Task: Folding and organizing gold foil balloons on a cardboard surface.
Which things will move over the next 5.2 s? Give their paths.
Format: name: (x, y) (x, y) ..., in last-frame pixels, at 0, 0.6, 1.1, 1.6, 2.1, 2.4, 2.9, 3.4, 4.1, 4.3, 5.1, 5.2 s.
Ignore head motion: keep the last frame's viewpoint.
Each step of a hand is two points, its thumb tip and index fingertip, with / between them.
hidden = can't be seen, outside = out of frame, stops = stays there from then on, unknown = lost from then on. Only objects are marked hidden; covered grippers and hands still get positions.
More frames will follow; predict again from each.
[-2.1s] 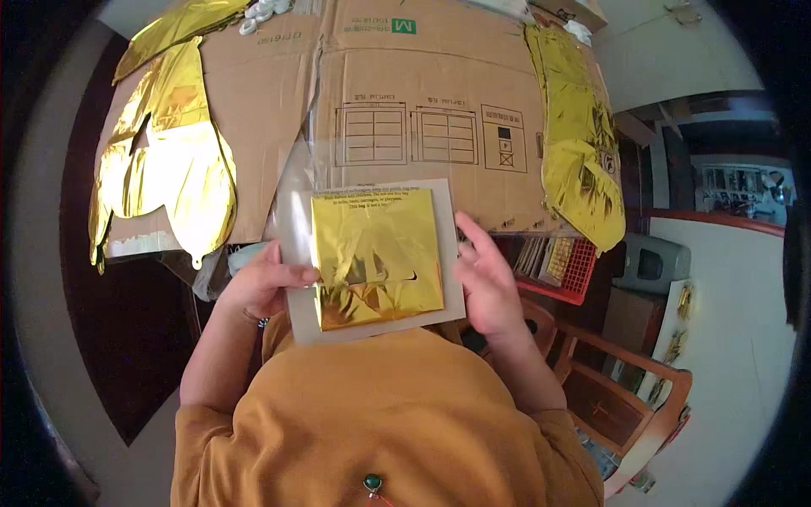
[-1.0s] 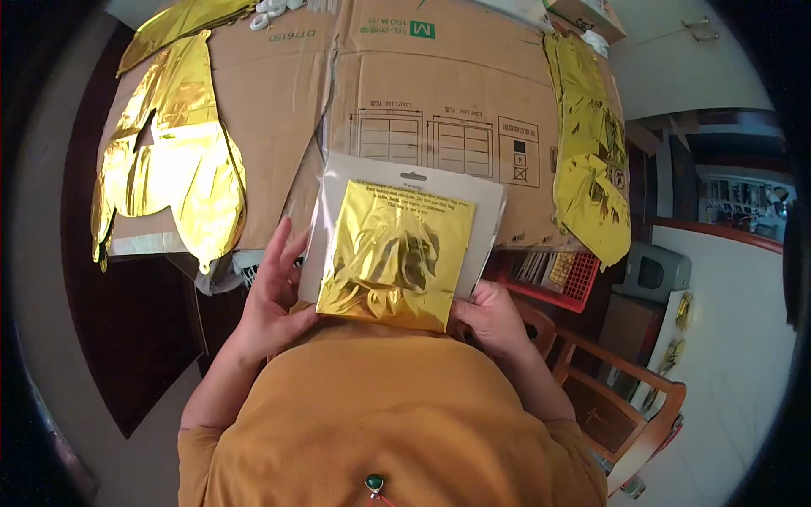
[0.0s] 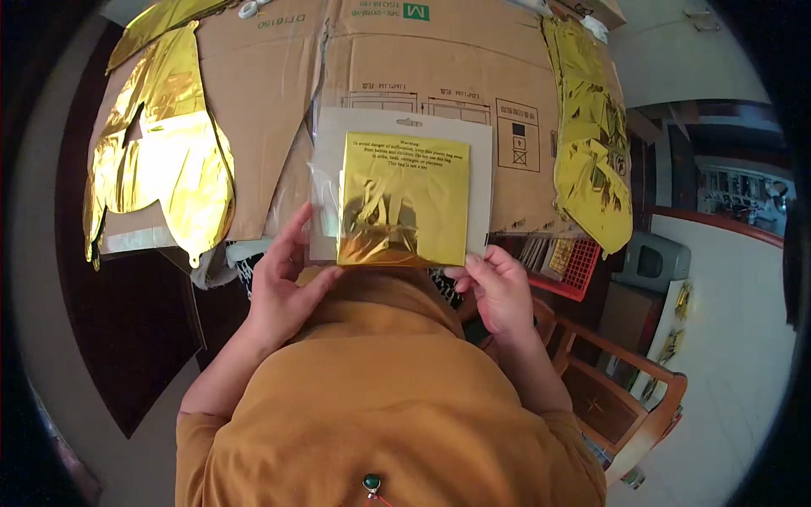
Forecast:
clear bag with folded gold balloons and card: (403, 195) (394, 191) (391, 179) (391, 180) (395, 164) (397, 161) (383, 147) (374, 143) (383, 144) stops
clear plastic straw: hidden hidden hidden hidden hidden hidden hidden hidden hidden (430, 222) (430, 197) hidden
left hand: (339, 273)/(308, 205) (333, 272)/(318, 213) (320, 257)/(310, 208) (328, 258)/(309, 206) (318, 243)/(311, 187) (346, 237)/(354, 205) (347, 232)/(376, 199) (399, 214)/(395, 198) (391, 214)/(391, 204) (385, 208)/(392, 199) (384, 216)/(392, 203) (383, 216)/(395, 201)
right hand: (469, 255)/(459, 255) (459, 260)/(488, 214) (455, 249)/(472, 214) (455, 251)/(477, 206) (463, 242)/(476, 213) (445, 232)/(447, 206) (450, 219)/(440, 193) outside (464, 144)/(468, 142) (461, 242)/(466, 235) (462, 197)/(463, 171) (466, 209)/(471, 187)

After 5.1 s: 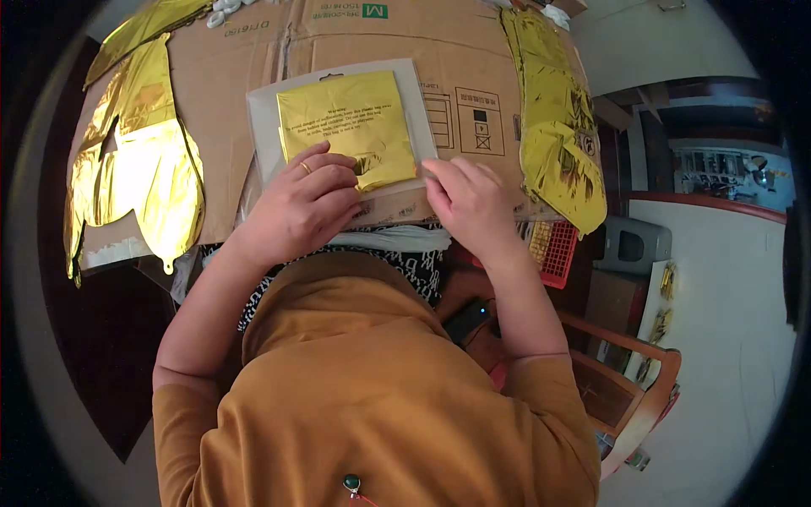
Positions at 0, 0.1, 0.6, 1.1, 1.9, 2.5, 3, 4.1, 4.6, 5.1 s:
clear bag with folded gold balloons and card: (342, 132) (343, 134) (355, 137) (356, 136) (358, 147) (344, 152) (344, 153) (341, 153) (332, 144) (370, 228)
left hand: (350, 208)/(357, 194) (350, 208)/(360, 192) (387, 214)/(414, 199) (380, 212)/(416, 201) (395, 238)/(413, 221) (159, 339)/(152, 334) (261, 283)/(252, 245) (266, 230)/(253, 224) (344, 223)/(356, 161) (306, 286)/(334, 267)
right hand: (428, 186)/(426, 159) (433, 196)/(435, 174) (444, 221)/(448, 207) (445, 218)/(453, 210) (416, 241)/(429, 230) (425, 241)/(429, 217) (425, 244)/(419, 206) (423, 204)/(462, 200) (353, 169)/(368, 113) (442, 212)/(463, 144)

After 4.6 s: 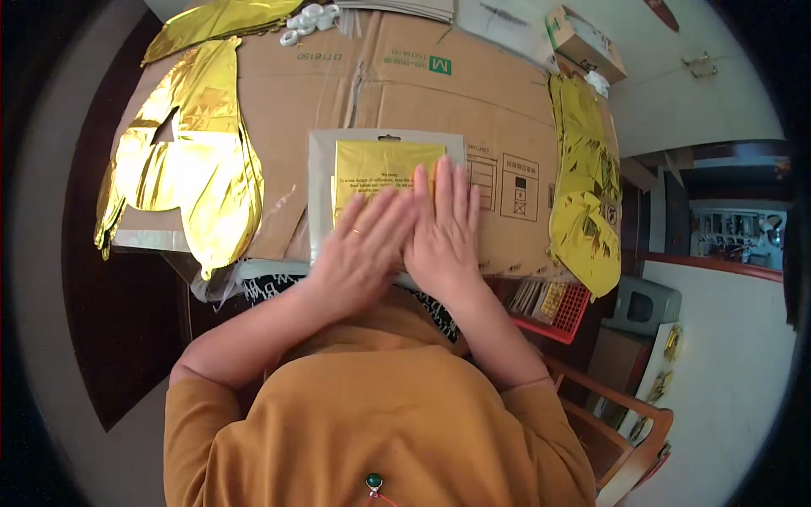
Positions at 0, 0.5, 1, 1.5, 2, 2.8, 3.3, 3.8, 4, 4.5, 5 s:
clear bag with folded gold balloons and card: (388, 190) (413, 273) (575, 350) hidden hidden hidden hidden hidden hidden hidden hidden
gold foil letter A balloon: (190, 155) (190, 155) (190, 155) (190, 155) (190, 157) (186, 156) (123, 119) hidden (100, 156) (343, 161) (420, 148)
left hand: (387, 263)/(408, 212) (345, 314)/(375, 303) (359, 296)/(372, 295) (284, 277)/(304, 268) (236, 273)/(234, 244) (198, 201)/(201, 202) unknown
right hand: (402, 216)/(424, 168) (476, 268)/(503, 210) (600, 344)/(598, 337) (554, 284)/(556, 284) (417, 288)/(412, 283) (270, 234)/(267, 226) (240, 188)/(229, 150) (219, 181)/(209, 133) (252, 48)/(235, 101) (445, 178)/(447, 176) (524, 151)/(527, 153)

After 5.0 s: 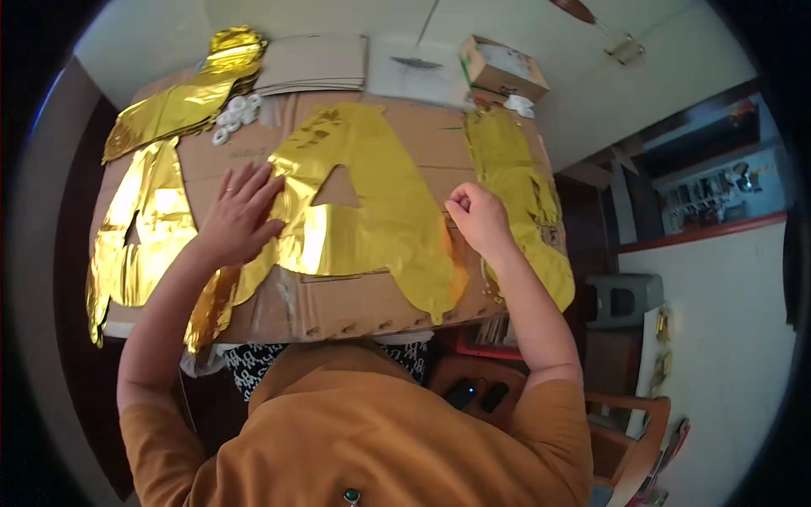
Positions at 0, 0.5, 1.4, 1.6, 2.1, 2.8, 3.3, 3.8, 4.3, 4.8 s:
gold foil letter A balloon: (355, 218) (258, 228) stops
long gold foil character balloon: (522, 203) (498, 201) (568, 219) (621, 277) (708, 352) (345, 198) (362, 221) (363, 209) (349, 227) (357, 221)
long gold foil character balloon: hidden hidden hidden (527, 221) (527, 221) hidden hidden (634, 176) (511, 208) (509, 201)
left hand: (277, 222)/(278, 177) (344, 181)/(348, 150) (513, 191)/(508, 159) (503, 246)/(504, 205) (519, 240)/(519, 196) (336, 218)/(335, 230) (354, 209)/(348, 216) (320, 208)/(326, 213) (304, 245)/(277, 187) (315, 255)/(307, 224)
right hand: (450, 201)/(455, 201) (487, 135)/(501, 145) (620, 194)/(606, 173) (666, 269)/(661, 251) (738, 274)/(739, 270) (350, 85)/(361, 86) (344, 155)/(366, 162) (688, 155)/(671, 139) (513, 199)/(515, 191) (542, 189)/(520, 177)

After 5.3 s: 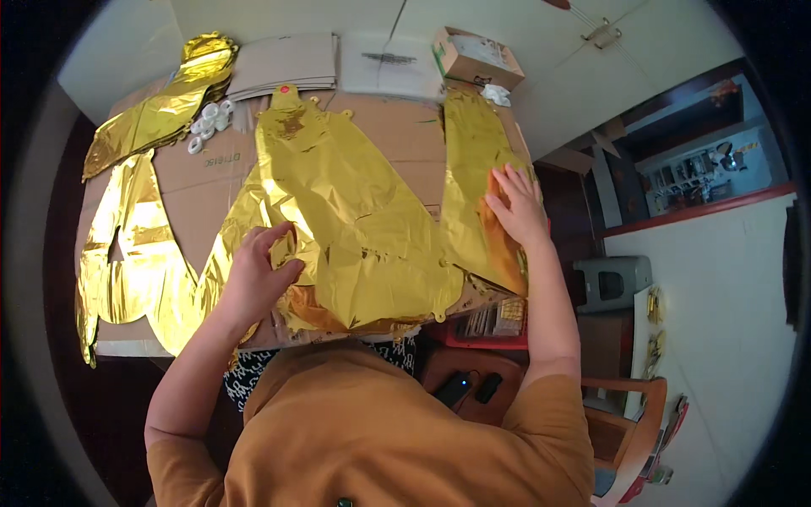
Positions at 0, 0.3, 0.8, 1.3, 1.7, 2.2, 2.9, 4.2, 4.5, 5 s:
long gold foil character balloon: (340, 222) (354, 222) (357, 234) (363, 229) (351, 211) (346, 214) (328, 221) stops
long gold foil character balloon: (484, 190) (489, 194) (495, 170) stops
wide gold foil character balloon: (157, 118) (157, 118) (157, 118) (157, 118) (157, 118) (157, 118) (158, 122) (158, 119) (161, 119) (139, 128)
left hand: (293, 264)/(288, 227) (308, 261)/(302, 222) (307, 271)/(322, 235) (315, 274)/(319, 236) (309, 281)/(306, 254) (268, 271)/(254, 245) (224, 89)/(226, 85) (228, 83)/(225, 83) (225, 80)/(221, 80) (192, 59)/(178, 52)
right hand: (490, 198)/(497, 171) (494, 191)/(500, 164) (326, 103)/(339, 93) (347, 80)/(328, 97) (328, 82)/(341, 85) (335, 97)/(347, 95) (256, 77)/(255, 72) (243, 80)/(235, 81) (247, 82)/(240, 82) (203, 102)/(208, 83)

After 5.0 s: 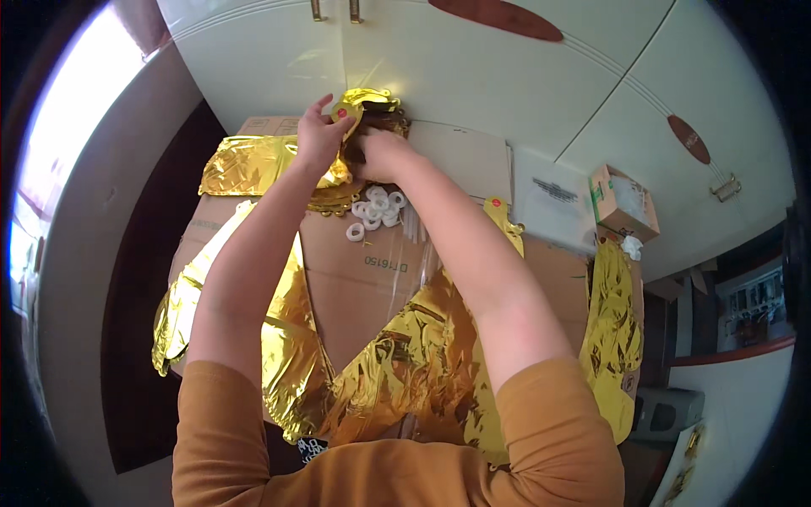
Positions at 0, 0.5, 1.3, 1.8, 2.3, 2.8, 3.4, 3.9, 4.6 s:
wide gold foil character balloon: (272, 162) (128, 112) (614, 391) (624, 438) (496, 383) (493, 385) (491, 396) (496, 407) (496, 402)
left hand: (350, 115)/(332, 98) (101, 42)/(105, 36) (499, 302)/(508, 151) (526, 202)/(524, 182) (418, 322)/(425, 298) (432, 335)/(436, 302) (448, 370)/(467, 344) (442, 376)/(463, 353) (440, 375)/(460, 349)
right hand: (355, 170)/(361, 147) (355, 192)/(365, 152) (716, 260)/(698, 200) (622, 463)/(626, 462) (484, 446)/(486, 441) (486, 444)/(488, 435) (486, 446)/(487, 435) (478, 456)/(483, 446) (506, 444)/(494, 442)

